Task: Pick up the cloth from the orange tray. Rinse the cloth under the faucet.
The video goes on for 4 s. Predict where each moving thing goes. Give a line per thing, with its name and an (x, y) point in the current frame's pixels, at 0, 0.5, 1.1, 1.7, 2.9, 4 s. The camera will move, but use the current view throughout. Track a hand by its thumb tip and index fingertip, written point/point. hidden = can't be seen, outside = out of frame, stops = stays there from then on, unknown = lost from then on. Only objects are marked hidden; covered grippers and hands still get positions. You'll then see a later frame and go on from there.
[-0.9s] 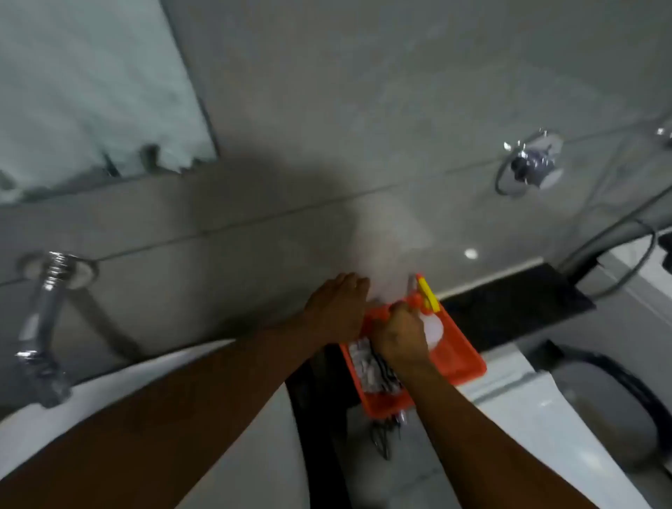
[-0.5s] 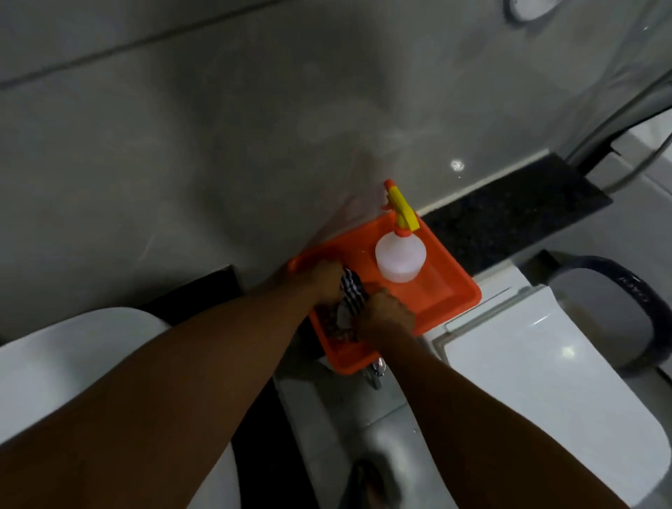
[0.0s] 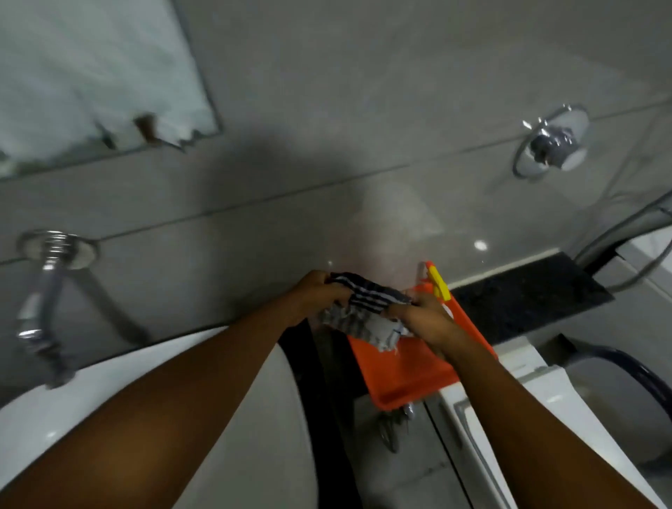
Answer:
black and white checked cloth: (365, 309) (68, 308) (56, 255) (56, 260) (72, 260) (94, 414)
left hand: (346, 302)/(350, 296) (12, 312)/(28, 298) (50, 251)/(81, 259) (81, 258)/(80, 266) (70, 248)/(79, 265) (51, 430)/(117, 394)
right hand: (387, 316)/(381, 307) (102, 283)/(109, 272) (136, 223)/(127, 183) (160, 236)/(135, 175) (167, 242)/(139, 173) (84, 412)/(106, 380)

